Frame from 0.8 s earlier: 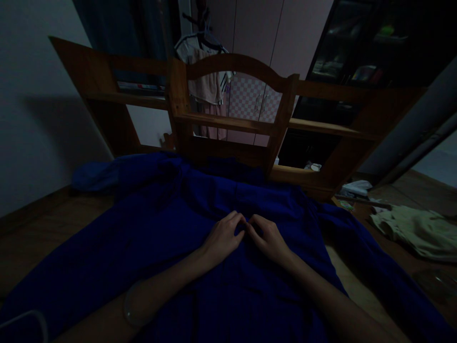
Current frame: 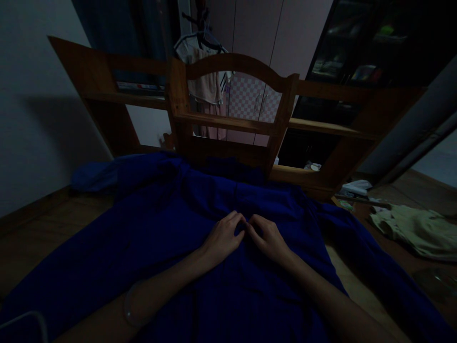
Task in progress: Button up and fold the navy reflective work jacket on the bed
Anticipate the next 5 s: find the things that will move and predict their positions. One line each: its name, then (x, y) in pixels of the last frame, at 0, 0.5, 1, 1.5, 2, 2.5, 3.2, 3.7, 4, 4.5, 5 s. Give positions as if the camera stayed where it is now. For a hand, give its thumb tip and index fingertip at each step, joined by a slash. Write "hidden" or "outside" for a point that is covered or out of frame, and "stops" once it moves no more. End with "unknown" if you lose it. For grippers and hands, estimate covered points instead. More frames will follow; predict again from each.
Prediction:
navy reflective work jacket: (228, 243) (229, 249) (224, 255) (210, 247) (207, 247) stops
left hand: (244, 229)/(247, 227) (244, 226)/(242, 223) (245, 225)/(240, 223) (221, 269)/(224, 258) (224, 285)/(221, 277) (220, 307)/(220, 300) (238, 292)/(243, 292) (242, 280)/(247, 281) (241, 278)/(247, 277) (238, 278)/(247, 280) (238, 281)/(248, 283)
right hand: (249, 226)/(250, 231) (251, 223)/(250, 228) (236, 285)/(235, 274) (239, 285)/(227, 279) (246, 279)/(250, 274) (271, 275)/(271, 260) (259, 289)/(255, 286) (261, 288)/(255, 287) (254, 289)/(252, 288) stops

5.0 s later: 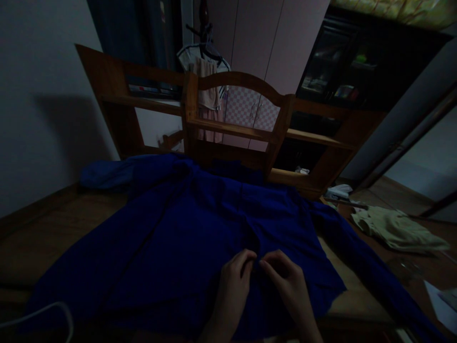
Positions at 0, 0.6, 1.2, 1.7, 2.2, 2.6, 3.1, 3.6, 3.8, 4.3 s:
left hand: (252, 259)/(259, 261) (260, 259)/(259, 260) (256, 256)/(259, 262) (256, 255)/(258, 261) (257, 256)/(260, 261) (256, 255)/(256, 260) (256, 256)/(256, 258) (253, 258)/(254, 256) (252, 258)/(253, 259) (251, 258)/(252, 253)

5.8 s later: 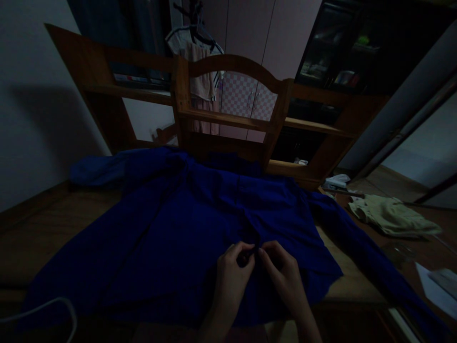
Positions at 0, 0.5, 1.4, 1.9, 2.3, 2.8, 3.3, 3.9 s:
left hand: (251, 255)/(255, 249) (252, 254)/(260, 249) (254, 259)/(258, 251) (252, 249)/(256, 250) (252, 250)/(255, 249) (253, 248)/(253, 252) (252, 245)/(251, 248) (256, 252)/(258, 251)

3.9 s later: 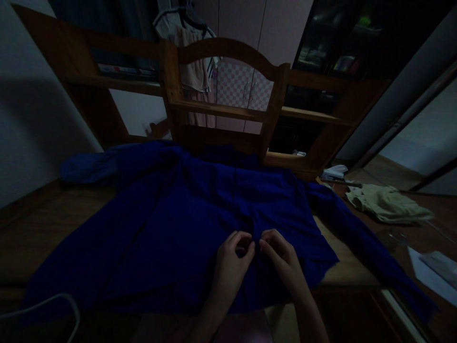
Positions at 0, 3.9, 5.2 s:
navy reflective work jacket: (217, 221) (225, 225) (225, 227)
left hand: (253, 243)/(255, 242) (238, 190)/(240, 182) (237, 190)/(240, 184)

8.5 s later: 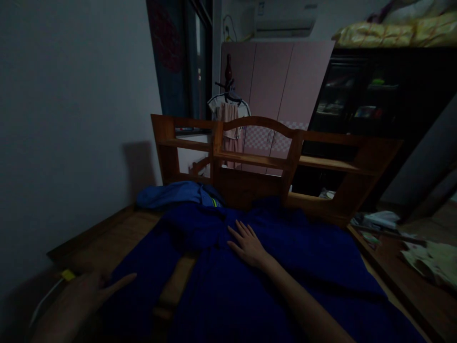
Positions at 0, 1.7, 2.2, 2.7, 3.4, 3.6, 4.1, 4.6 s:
navy reflective work jacket: (268, 276) (281, 273) (282, 268) (279, 272) (275, 281) (272, 276) (267, 268) (268, 267)

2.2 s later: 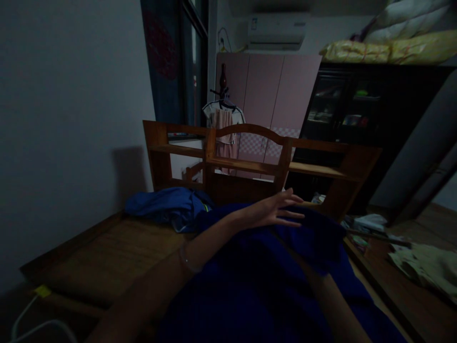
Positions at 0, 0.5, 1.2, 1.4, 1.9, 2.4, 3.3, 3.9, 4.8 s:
navy reflective work jacket: (268, 276) (269, 279) (265, 289) (263, 283) (258, 276) (258, 274) (264, 278) (264, 271) (262, 276)
left hand: (291, 190)/(304, 203) (214, 258)/(216, 236) (198, 251)/(203, 241) (195, 255)/(201, 245) (191, 255)/(200, 247) (198, 257)/(206, 258) (254, 241)/(257, 229) (230, 226)/(232, 214) (237, 235)/(240, 224)

